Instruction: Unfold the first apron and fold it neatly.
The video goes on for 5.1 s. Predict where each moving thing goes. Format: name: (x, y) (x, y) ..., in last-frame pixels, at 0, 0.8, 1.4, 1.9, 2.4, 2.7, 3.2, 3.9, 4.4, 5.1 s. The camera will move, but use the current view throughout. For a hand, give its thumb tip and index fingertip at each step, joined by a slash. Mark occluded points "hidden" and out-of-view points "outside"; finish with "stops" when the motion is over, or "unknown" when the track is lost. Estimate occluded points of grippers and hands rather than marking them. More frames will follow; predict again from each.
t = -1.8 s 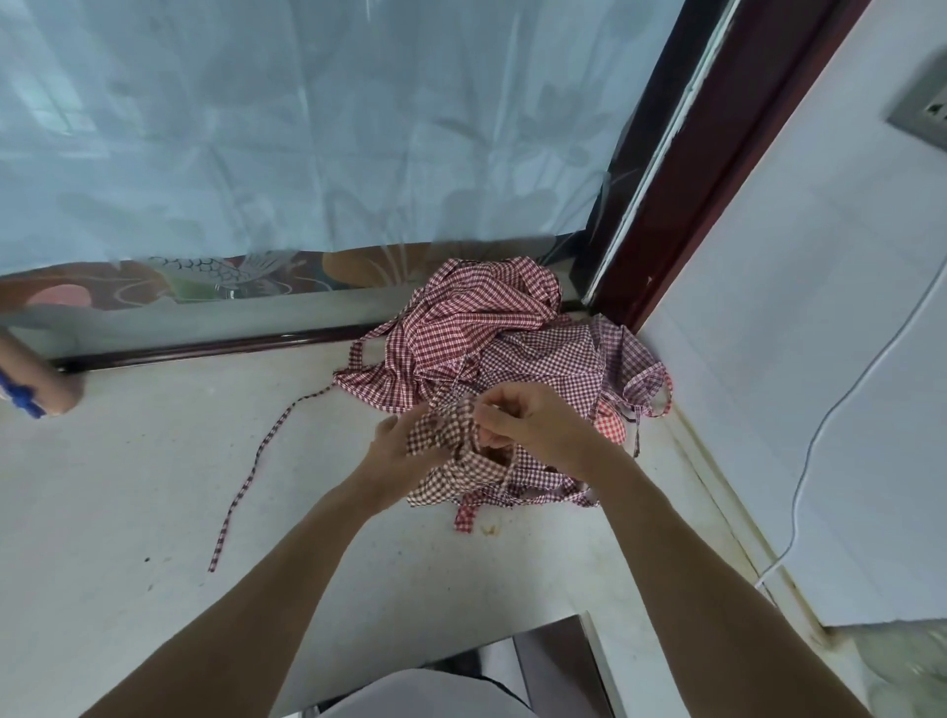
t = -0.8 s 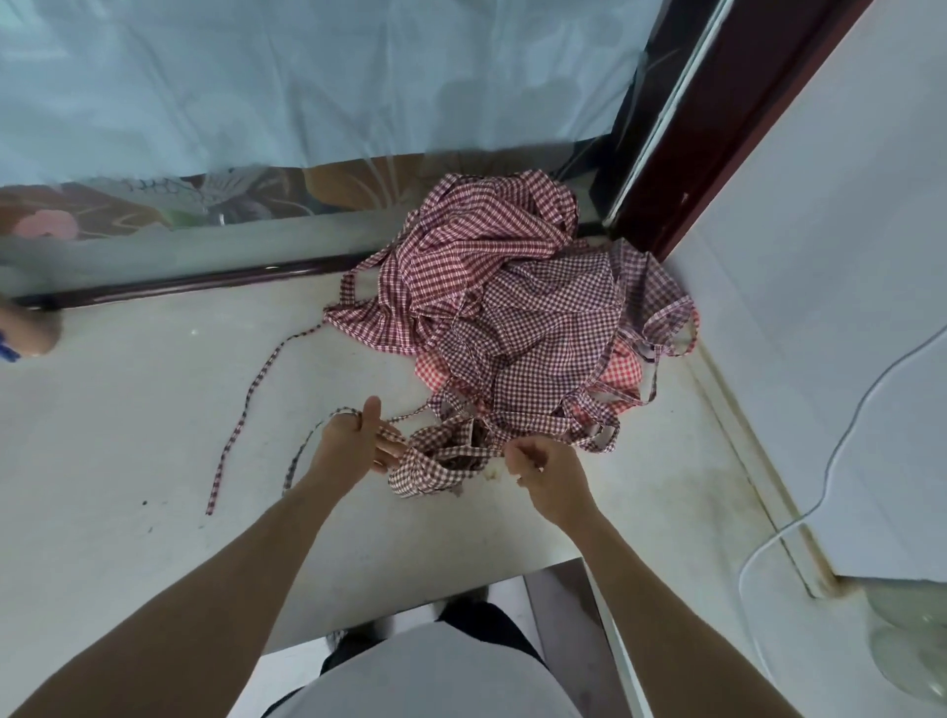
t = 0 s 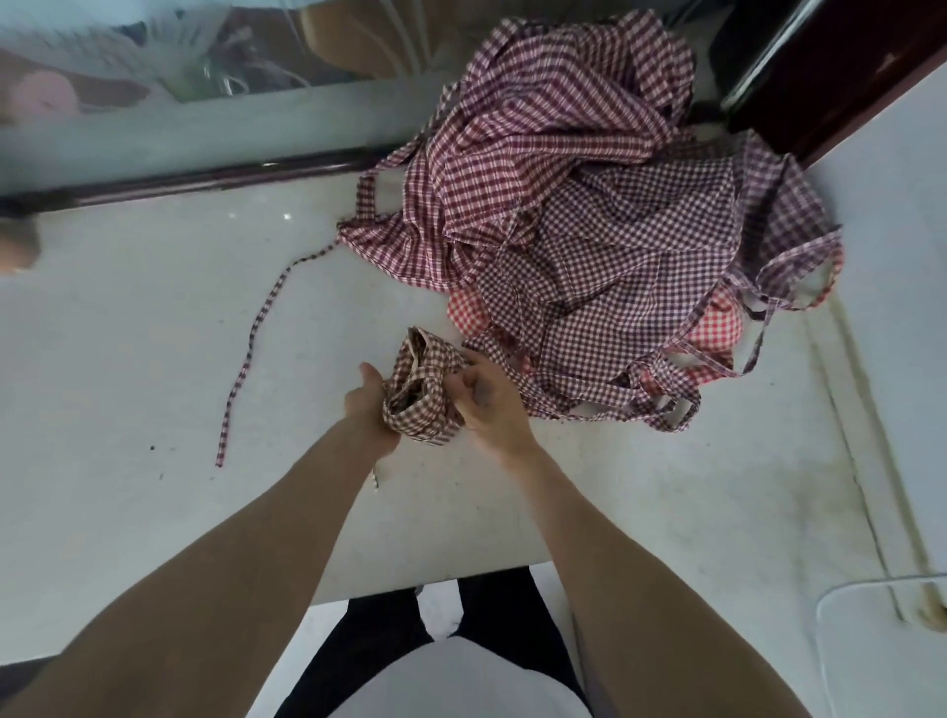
brown gingham apron: (423, 386) (521, 394) (487, 369) (444, 414) (490, 386) (458, 414) (399, 492) (393, 499) (388, 506) (390, 510)
left hand: (374, 363)/(393, 384) (499, 357)/(495, 375) (443, 377)/(461, 377) (411, 407)/(409, 400) (389, 357)/(400, 360) (383, 409)/(380, 406) (403, 481)/(394, 485) (402, 476)/(403, 485) (364, 476)/(379, 485) (384, 480)/(372, 485)
right hand: (439, 370)/(454, 404) (566, 371)/(554, 370) (542, 351)/(534, 376) (497, 389)/(498, 393) (531, 384)/(526, 372) (492, 392)/(495, 400) (413, 468)/(419, 488) (385, 469)/(406, 498) (411, 475)/(400, 455) (391, 489)/(387, 504)

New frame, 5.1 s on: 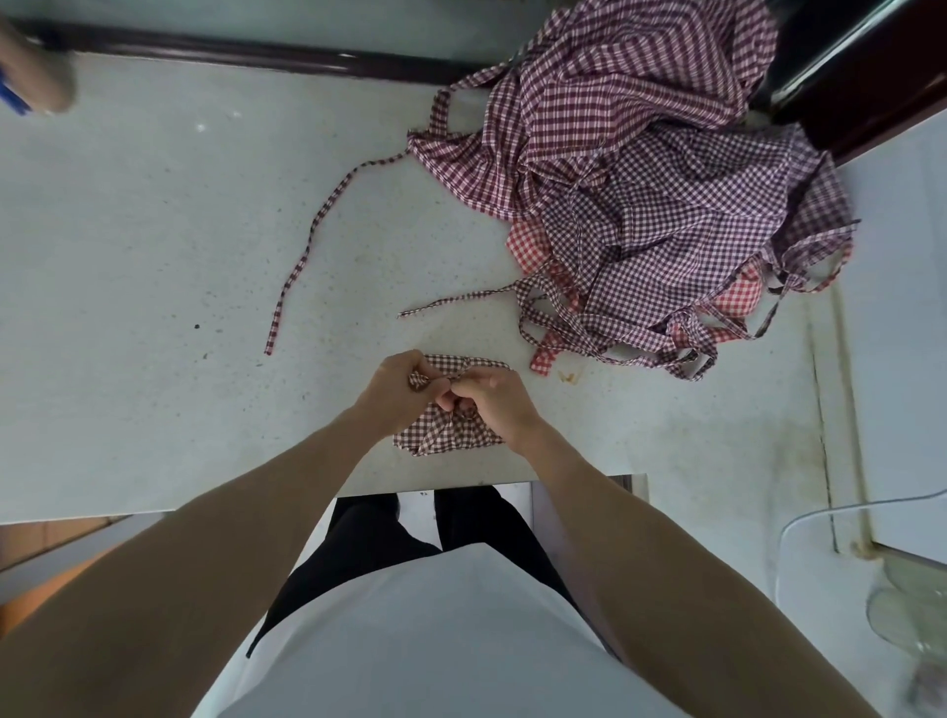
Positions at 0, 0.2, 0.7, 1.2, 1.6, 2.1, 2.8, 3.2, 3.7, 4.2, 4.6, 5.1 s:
brown gingham apron: (450, 410) (448, 416) (456, 417) (458, 400) (462, 398) (474, 399) (492, 380) (522, 356) (570, 335) (558, 389) (527, 411) (511, 404)
left hand: (445, 383)/(433, 386) (448, 381)/(435, 387) (436, 403)/(452, 399) (447, 379)/(434, 377) (457, 392)/(445, 393) (433, 401)/(420, 405) (482, 382)/(473, 381) (506, 346)/(496, 351) (547, 303)/(536, 309) (597, 301)/(584, 299) (568, 339)/(525, 336) (550, 325)/(509, 324)
right hand: (455, 390)/(448, 404) (453, 375)/(446, 385) (457, 371)/(452, 377) (482, 391)/(479, 377) (458, 398)/(468, 413) (520, 393)/(512, 409) (511, 356)/(509, 357) (574, 341)/(566, 339) (634, 314)/(617, 311) (599, 272)/(584, 302) (539, 367)/(522, 359) (496, 348)/(501, 347)

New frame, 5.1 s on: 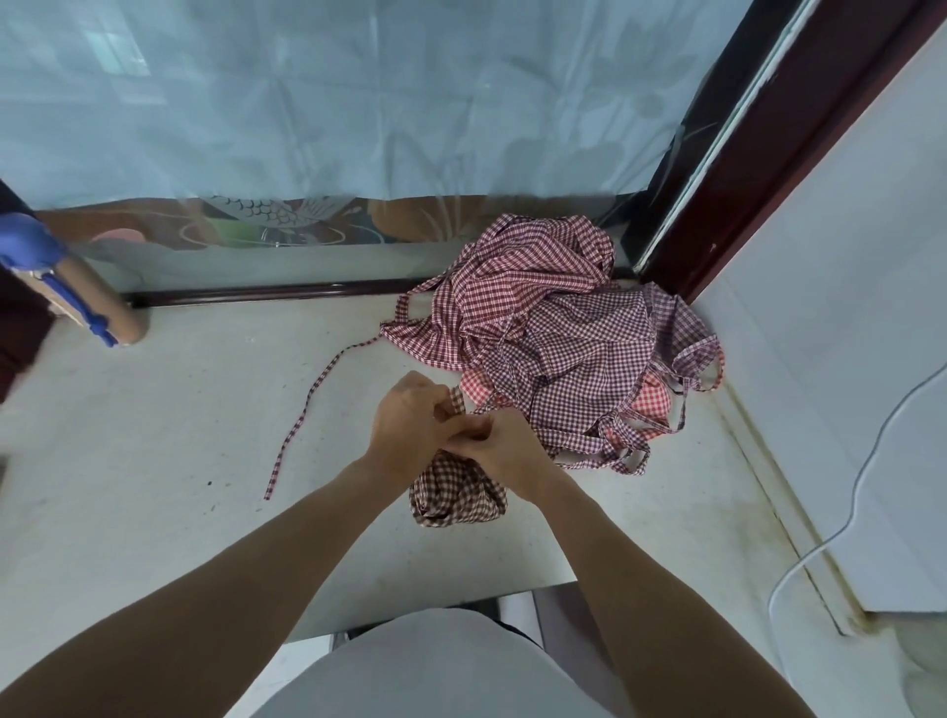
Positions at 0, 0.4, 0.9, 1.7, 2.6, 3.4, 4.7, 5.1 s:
brown gingham apron: (457, 483) (468, 478) (480, 484) (493, 473) (501, 456) (465, 448) (469, 436) (470, 440)
left hand: (475, 417)/(446, 421) (478, 420)/(463, 395) (463, 416)/(471, 416) (447, 433)/(475, 443) (487, 405)/(485, 413) (459, 398)/(458, 397) (475, 388)/(483, 390) (470, 384)/(462, 399)
right hand: (438, 438)/(446, 443) (464, 430)/(461, 440) (477, 432)/(472, 430) (470, 421)/(470, 427) (494, 391)/(489, 396) (476, 389)/(484, 392) (476, 396)/(476, 366) (470, 394)/(471, 378)

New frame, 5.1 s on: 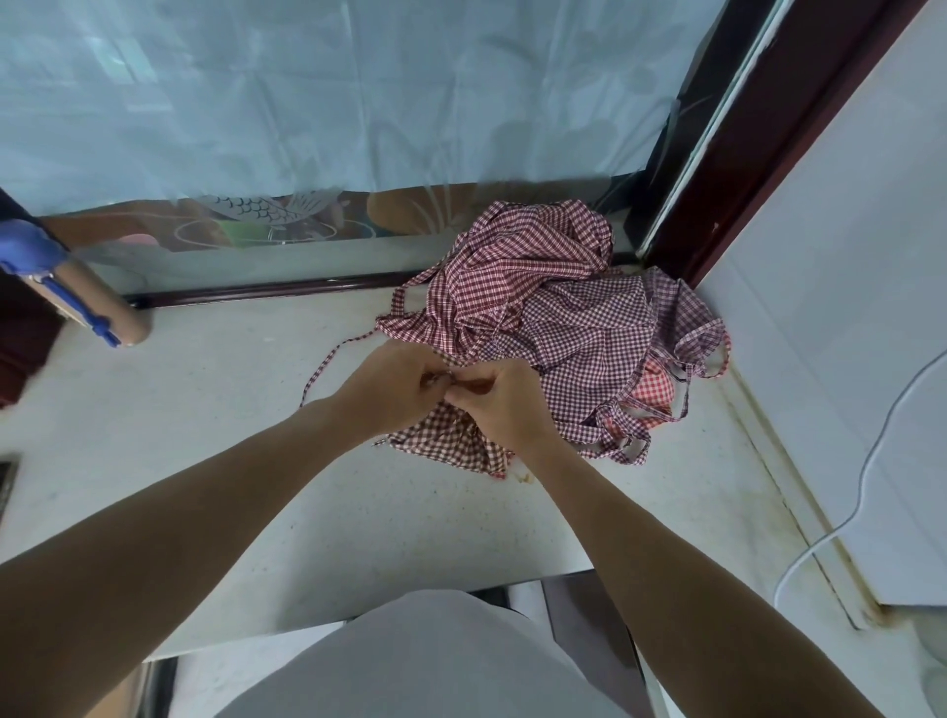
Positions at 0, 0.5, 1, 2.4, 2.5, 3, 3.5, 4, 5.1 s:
brown gingham apron: (450, 431) (451, 415) (446, 384) (425, 362) (423, 364) (428, 375) (431, 369) (450, 368) (887, 166)
left hand: (448, 374)/(441, 389) (444, 364)/(446, 369) (448, 337)/(457, 345) (425, 280)/(401, 324) (424, 284)/(400, 325) (437, 295)/(414, 328) (437, 270)/(441, 298) (451, 269)/(467, 286) outside
right hand: (449, 384)/(450, 368) (458, 364)/(451, 353) (460, 343)/(470, 338) (446, 341)/(449, 353) (441, 346)/(446, 358) (450, 356)/(460, 367) (457, 328)/(459, 356) (474, 343)/(488, 362) outside

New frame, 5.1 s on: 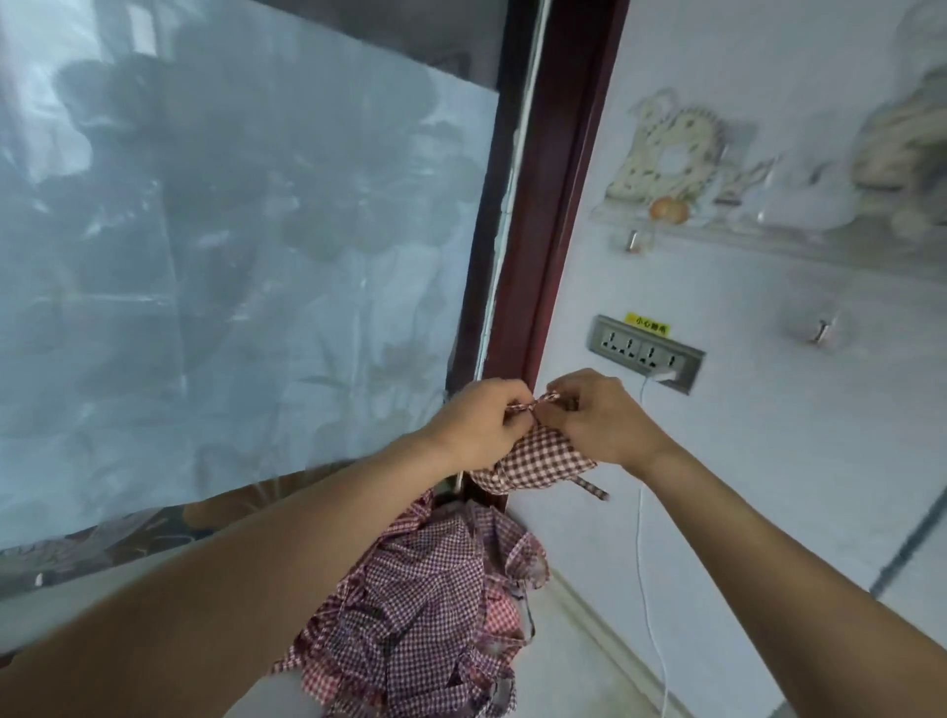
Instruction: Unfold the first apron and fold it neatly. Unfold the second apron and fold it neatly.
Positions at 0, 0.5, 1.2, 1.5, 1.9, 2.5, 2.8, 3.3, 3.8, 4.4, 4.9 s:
brown gingham apron: (533, 457) (636, 321) (708, 174) (708, 164) (716, 195) (706, 211) (701, 219) (704, 217) (703, 207) stops
purple gingham apron with daisy: hidden hidden hidden hidden hidden hidden hidden hidden hidden (439, 582) (425, 607)
left hand: (535, 409)/(539, 406) (650, 274)/(648, 288) (688, 176)/(695, 128) (684, 153)/(692, 122) (683, 181)/(691, 177) (670, 196)/(691, 135) (670, 202)/(712, 150) (688, 193)/(707, 139) (580, 289)/(589, 292) (452, 611)/(445, 593) outside
right hand: (539, 400)/(548, 413) (658, 276)/(665, 295) (733, 150)/(733, 160) (732, 133)/(732, 151) (724, 134)/(730, 154) (700, 164)/(727, 146) (704, 170)/(731, 166) (722, 160)/(753, 145) (600, 312)/(599, 305) (499, 614)/(498, 614) (443, 716)/(453, 649)

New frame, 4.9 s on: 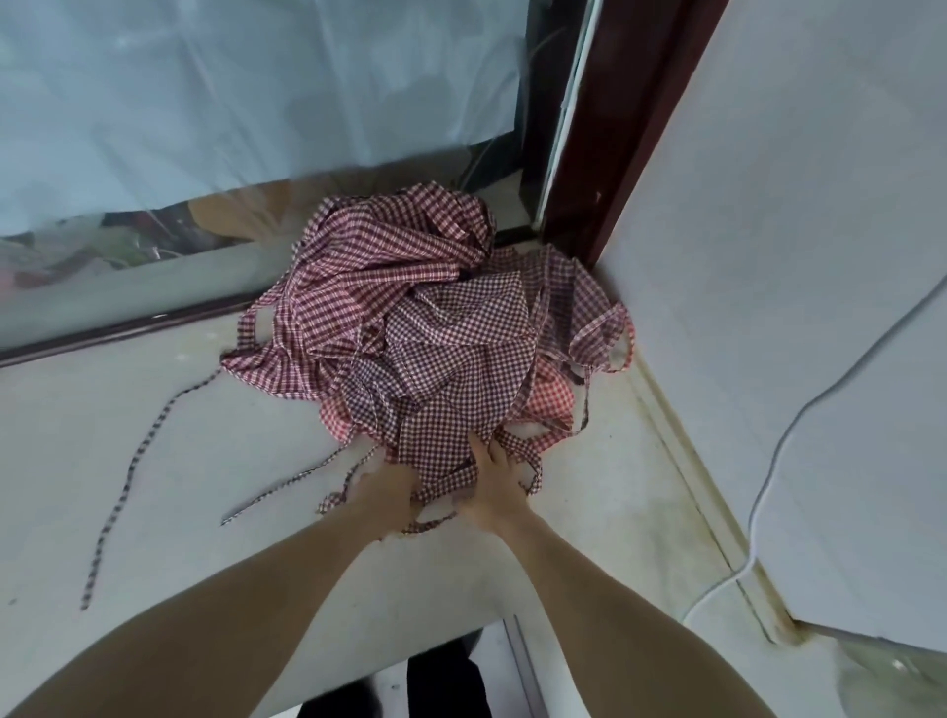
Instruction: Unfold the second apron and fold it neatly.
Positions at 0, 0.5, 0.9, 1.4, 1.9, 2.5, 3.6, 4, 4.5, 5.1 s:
purple gingham apron with daisy: (448, 379) (419, 379) (366, 404) (247, 442) (118, 419) outside outside outside outside hidden
left hand: (429, 500)/(416, 498) (374, 417)/(370, 440) (267, 483)/(265, 497) (69, 378)/(61, 383) (7, 181)/(87, 225) unknown
right hand: (444, 495)/(473, 430) (459, 490)/(476, 469) (381, 457)/(406, 421) (323, 399)/(309, 412) outside outside unknown

